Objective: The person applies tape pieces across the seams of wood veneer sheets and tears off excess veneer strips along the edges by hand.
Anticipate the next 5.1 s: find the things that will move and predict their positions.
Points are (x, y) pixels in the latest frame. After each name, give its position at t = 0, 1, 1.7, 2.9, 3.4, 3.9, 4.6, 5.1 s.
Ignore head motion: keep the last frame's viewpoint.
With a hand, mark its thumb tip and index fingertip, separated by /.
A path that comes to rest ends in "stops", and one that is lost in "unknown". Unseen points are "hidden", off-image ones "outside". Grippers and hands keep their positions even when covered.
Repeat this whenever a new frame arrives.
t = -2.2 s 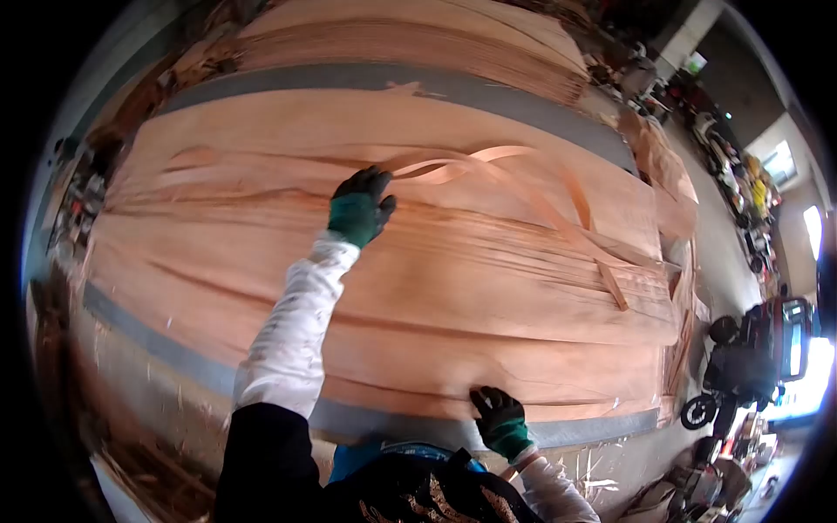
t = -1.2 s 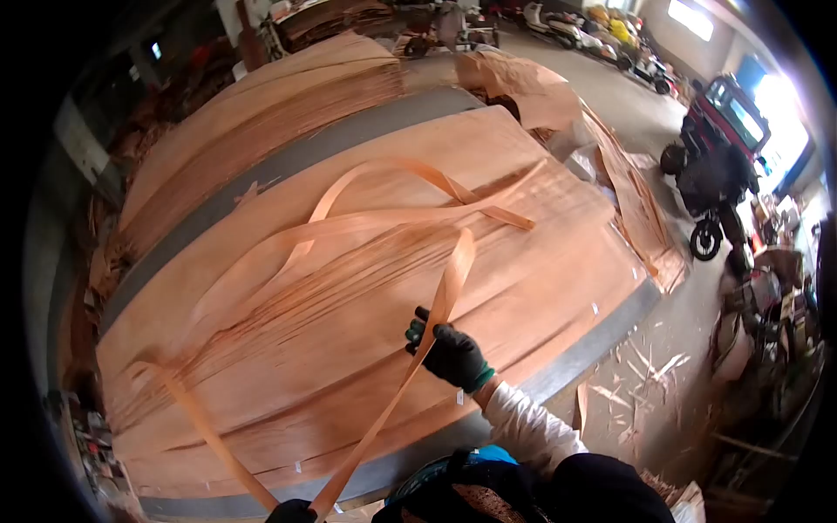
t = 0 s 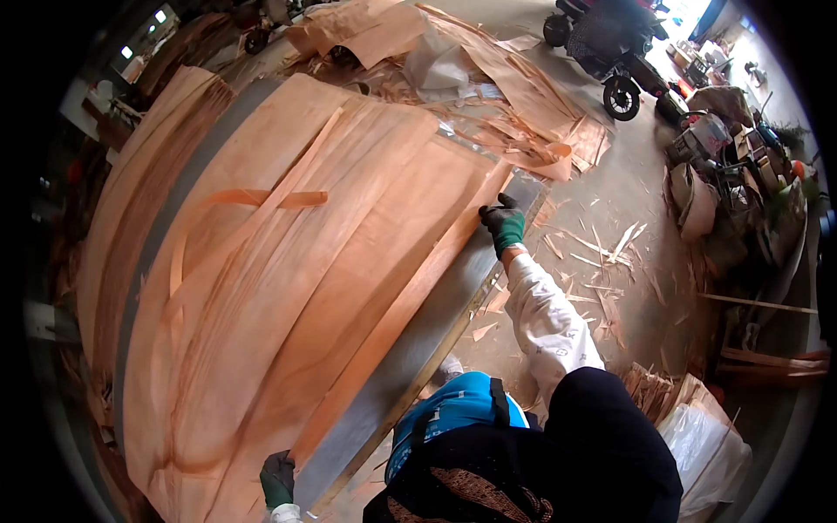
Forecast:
long narrow veneer strip: (320, 421) (321, 410) (295, 433) (303, 442) (284, 451) (253, 488) (264, 510) (255, 521)
left hand: (288, 461)/(286, 456) (294, 451)/(292, 450) (290, 451)/(289, 452) (290, 441)/(282, 444) (297, 443)/(291, 445) (227, 515)/(227, 512) (249, 511)/(247, 512) outside
right hand: (481, 206)/(497, 196) (480, 207)/(498, 196) (475, 204)/(481, 193) (486, 203)/(486, 195) (325, 410)/(326, 406) (331, 400)/(334, 397) (318, 413)/(321, 409) (264, 497)/(270, 494)

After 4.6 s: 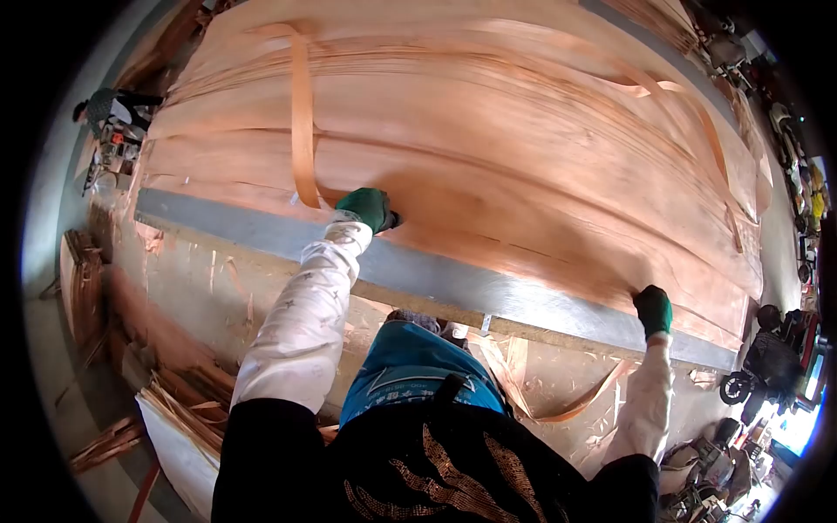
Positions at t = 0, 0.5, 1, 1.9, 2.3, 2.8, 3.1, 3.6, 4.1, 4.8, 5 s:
long narrow veneer strip: (412, 239) (391, 233) (320, 222) (313, 211) (283, 201) (223, 195) (225, 198) (221, 195) (238, 194) stops
left hand: (399, 218)/(382, 210) (349, 238)/(351, 223) (205, 196)/(204, 196) (233, 187)/(226, 190) (208, 191)/(211, 187) (128, 196)/(132, 192) (140, 192)/(141, 189) (142, 178)/(130, 174) (150, 179)/(144, 176) (160, 151)/(156, 146) (160, 146)/(156, 138)
right hand: (640, 298)/(643, 299) (473, 247)/(486, 255) (487, 256)/(498, 261) (367, 222)/(369, 220) (284, 193)/(292, 201) (297, 199)/(306, 204) (291, 195)/(300, 202) (302, 207)/(311, 205) (299, 207)/(308, 206) (265, 252)/(265, 249) (313, 304)/(320, 306)

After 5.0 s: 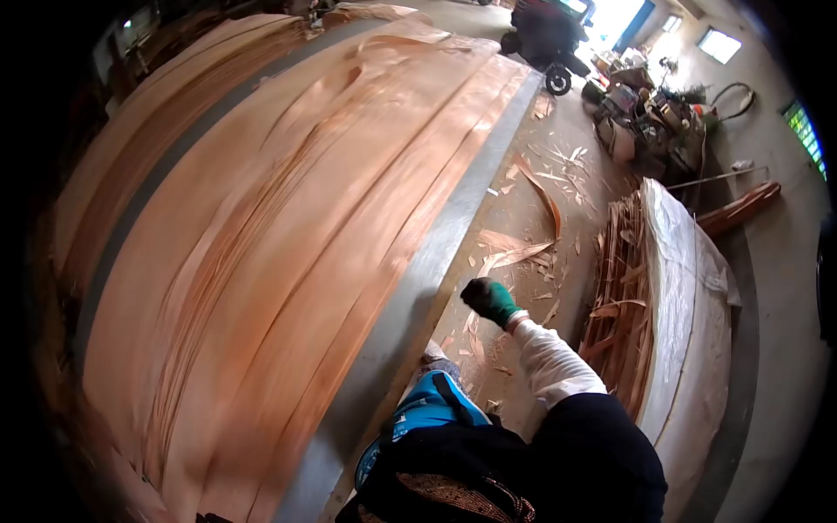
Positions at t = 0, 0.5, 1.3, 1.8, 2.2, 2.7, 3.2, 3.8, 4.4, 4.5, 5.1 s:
long white tape strip: (492, 191) (492, 191) (476, 257) (359, 519) outside outside outside outside outside outside outside
left hand: (208, 494)/(195, 495) (286, 407)/(275, 396) (456, 276)/(455, 272) (348, 518)/(335, 507) outside outside outside outside outside outside outside
right hand: (464, 297)/(466, 294) (498, 214)/(494, 202) (493, 278)/(490, 273) (391, 506)/(386, 509) outside outside outside outside outside outside outside

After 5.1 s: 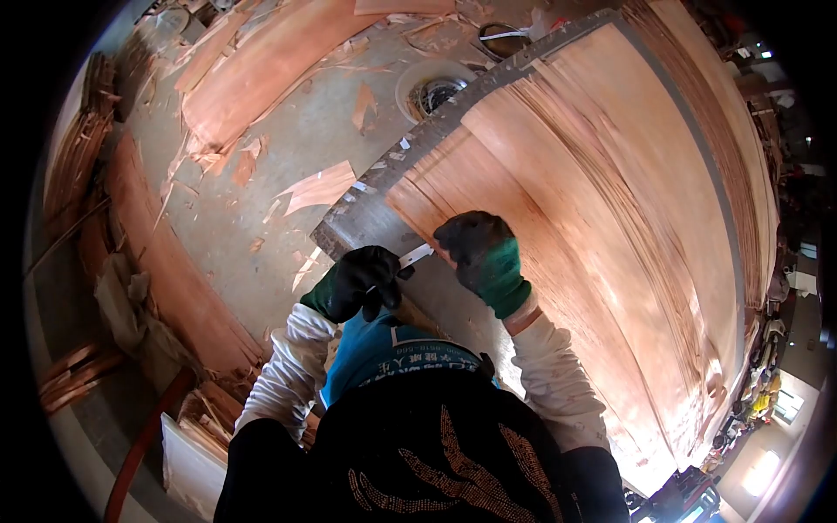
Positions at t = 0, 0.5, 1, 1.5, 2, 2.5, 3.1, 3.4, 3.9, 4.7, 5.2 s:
long white tape strip: (413, 256) (404, 260) (407, 276) (405, 280) (384, 240) (417, 212) (430, 183) (421, 197) (485, 261) (562, 347) (587, 385)
small white tape piece: hidden hidden hidden hidden hidden hidden hidden (428, 188) (460, 216) (518, 271) hidden
left hand: (386, 280)/(395, 272) (372, 283)/(399, 259) (375, 305)/(394, 290) (382, 301)/(395, 283) (371, 254)/(377, 238) (411, 223)/(412, 215) (416, 203)/(419, 186) (412, 208)/(412, 187) (305, 200)/(307, 197) (556, 354)/(556, 339) (477, 316)/(466, 313)
right hand: (456, 241)/(443, 233) (428, 274)/(430, 246) (439, 266)/(435, 259) (426, 278)/(417, 261) (437, 221)/(443, 199) (439, 218)/(443, 197) (439, 214)/(444, 198) (437, 209)/(438, 187) (423, 223)/(427, 202) (574, 359)/(582, 349) (533, 341)/(547, 324)

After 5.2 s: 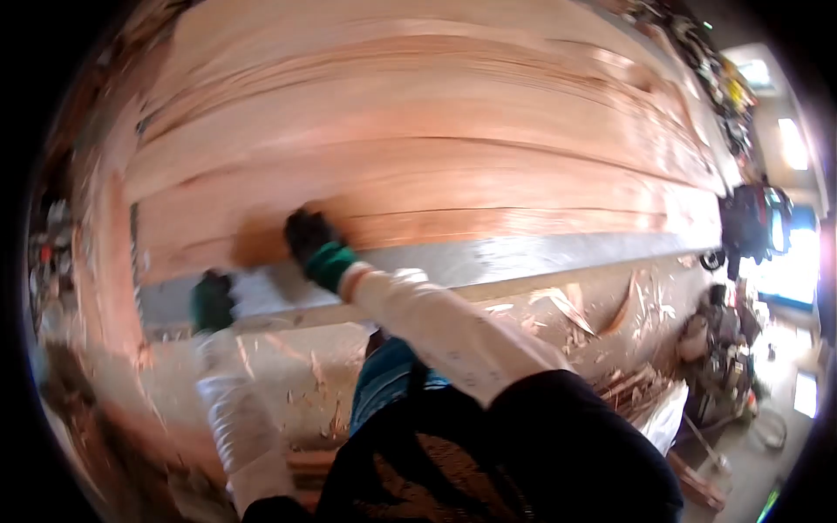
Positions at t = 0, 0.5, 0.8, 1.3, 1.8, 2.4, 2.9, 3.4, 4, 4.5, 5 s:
long white tape strip: (375, 223) (466, 222) (513, 223) (522, 223) (586, 231) (638, 239) (635, 216) (659, 235) (682, 255) (685, 221) (685, 205)
left hand: (230, 284)/(229, 288) (386, 331)/(379, 330) (514, 242)/(506, 229) (529, 235)/(510, 213) (449, 310)/(445, 307) (643, 251)/(635, 246) (638, 225)/(628, 217) (618, 229)/(611, 235) (685, 256)/(680, 257) (686, 227)/(680, 218) (688, 207)/(682, 210)
right hand: (297, 248)/(289, 224) (533, 215)/(532, 197) (540, 208)/(535, 201) (525, 229)/(518, 207) (598, 231)/(596, 215) (647, 215)/(647, 210) (647, 212)/(645, 207) (617, 225)/(618, 210) (688, 223)/(689, 215) (694, 224)/(694, 214) (684, 231)/(681, 222)

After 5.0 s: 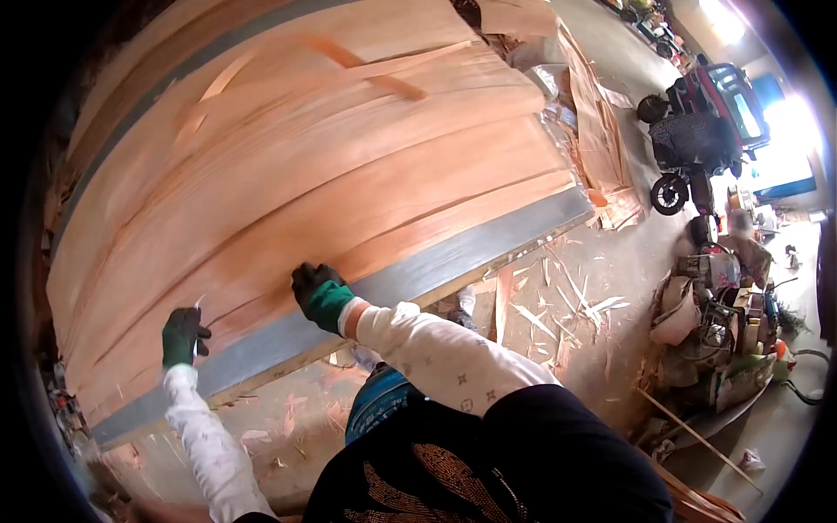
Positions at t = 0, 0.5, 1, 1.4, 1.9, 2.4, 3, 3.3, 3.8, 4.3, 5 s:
long white tape strip: (199, 305) (423, 337) (536, 196) (549, 175) hidden hidden (488, 200) (435, 204) (279, 154) (285, 142) (342, 258)
wide veneer sheet: (235, 203) (235, 203) (235, 203) (235, 203) (235, 203) (235, 203) (235, 203) (235, 203) (235, 203) (177, 255) (241, 279)
left hand: (193, 309)/(197, 316) (412, 331)/(414, 330) (538, 202)/(533, 204) (550, 182)/(540, 177) (526, 192)/(520, 187) (471, 213)/(471, 215) (485, 211)/(476, 190) (424, 220)/(383, 194) (221, 280)/(214, 271) (188, 217)/(181, 195) (225, 296)/(223, 280)
right hand: (311, 300)/(303, 286) (578, 168)/(576, 155) (563, 171)/(563, 170) (564, 168)/(564, 166) (556, 192)/(550, 172) (486, 214)/(471, 199) (462, 226)/(449, 221) (407, 237)/(390, 218) (262, 188)/(259, 146) (262, 159)/(260, 159) (318, 275)/(303, 265)

